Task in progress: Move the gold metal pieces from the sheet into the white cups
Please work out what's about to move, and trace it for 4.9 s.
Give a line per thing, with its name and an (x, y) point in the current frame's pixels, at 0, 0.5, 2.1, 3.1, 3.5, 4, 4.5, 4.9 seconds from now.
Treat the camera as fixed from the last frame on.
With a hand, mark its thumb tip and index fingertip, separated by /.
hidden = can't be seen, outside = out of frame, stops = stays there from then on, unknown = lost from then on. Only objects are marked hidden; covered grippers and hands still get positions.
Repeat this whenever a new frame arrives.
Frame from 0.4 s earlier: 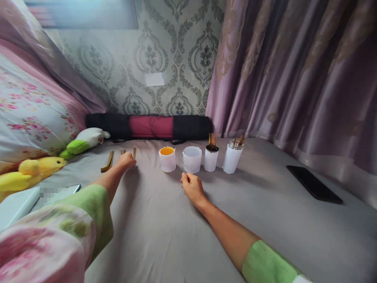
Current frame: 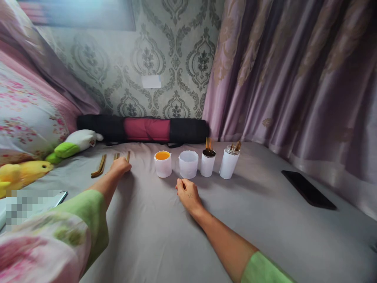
gold metal fork: hidden hidden hidden (128, 160) (131, 157) (135, 161) (139, 166) (144, 171)

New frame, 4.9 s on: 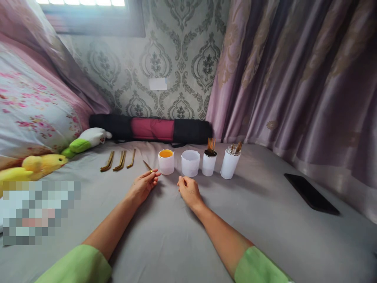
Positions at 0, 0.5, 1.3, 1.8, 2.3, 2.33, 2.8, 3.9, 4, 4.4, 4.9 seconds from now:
gold metal fork: (148, 167) (147, 167) (161, 164) (168, 164) (175, 164) (175, 164) (182, 167) (184, 173) (184, 172) (186, 170) (185, 174)
left hand: (156, 174)/(158, 170) (160, 177)/(161, 173) (168, 185)/(172, 180) (169, 188)/(175, 183) (170, 189)/(176, 187) (170, 189)/(177, 188) (171, 192)/(177, 194) (175, 195)/(179, 192) (176, 196)/(180, 191) (177, 196)/(180, 188) (178, 199)/(182, 191)
right hand: (181, 177)/(178, 186) (181, 177)/(178, 186) (180, 176)/(177, 184) (179, 177)/(176, 183) (178, 176)/(176, 179) (178, 175)/(176, 179) (179, 174)/(176, 176) (180, 175)/(178, 177) (181, 175)/(179, 177) (183, 174)/(181, 178) (184, 175)/(181, 179)

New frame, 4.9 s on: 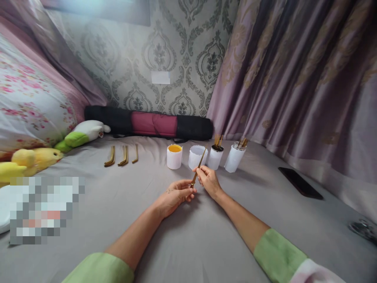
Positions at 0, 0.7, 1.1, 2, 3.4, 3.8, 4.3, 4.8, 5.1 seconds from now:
gold metal fork: (199, 167) (200, 171) (200, 170) (208, 167) (239, 131) (231, 134) (226, 136) (221, 139) (218, 141)
left hand: (196, 190)/(196, 183) (195, 193)/(197, 186) (195, 193)/(196, 185) (191, 188)/(192, 185) (184, 182)/(185, 179) stops
right hand: (197, 169)/(194, 172) (207, 155)/(203, 158) (210, 148)/(207, 151) (223, 146)/(222, 152) (258, 112)/(252, 118) (244, 116)/(241, 120) (233, 122)/(231, 126) (223, 129)/(219, 132) (218, 133)/(215, 137)

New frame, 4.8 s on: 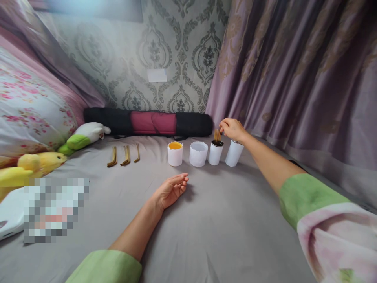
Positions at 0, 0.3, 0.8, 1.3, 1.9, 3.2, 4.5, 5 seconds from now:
right hand: (222, 124)/(219, 127) (218, 128)/(215, 132) (215, 130)/(212, 133) (213, 130)/(212, 130) (216, 130)/(213, 129) (218, 128)/(215, 126) (229, 124)/(226, 124) (235, 125)/(233, 127)

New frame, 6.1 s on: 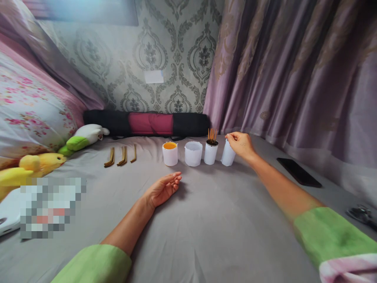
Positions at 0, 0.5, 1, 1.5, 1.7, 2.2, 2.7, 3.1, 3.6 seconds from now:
left hand: (177, 176)/(180, 174) (177, 176)/(180, 173) (177, 176)/(180, 174) (177, 176)/(180, 174) (177, 176)/(179, 173) (175, 173)/(177, 172) (165, 165)/(165, 164) (155, 161)/(154, 160) (150, 158)/(147, 158)
right hand: (228, 136)/(225, 138) (225, 142)/(222, 145) (218, 148)/(216, 152) (202, 158)/(201, 165) (194, 161)/(193, 169) (190, 166)/(189, 173) stops

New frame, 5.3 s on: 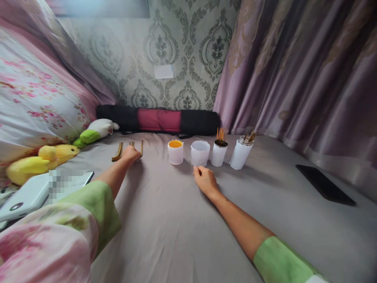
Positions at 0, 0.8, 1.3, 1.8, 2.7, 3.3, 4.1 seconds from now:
gold metal fork: hidden hidden hidden (144, 149) (143, 149) (144, 148) (151, 150)

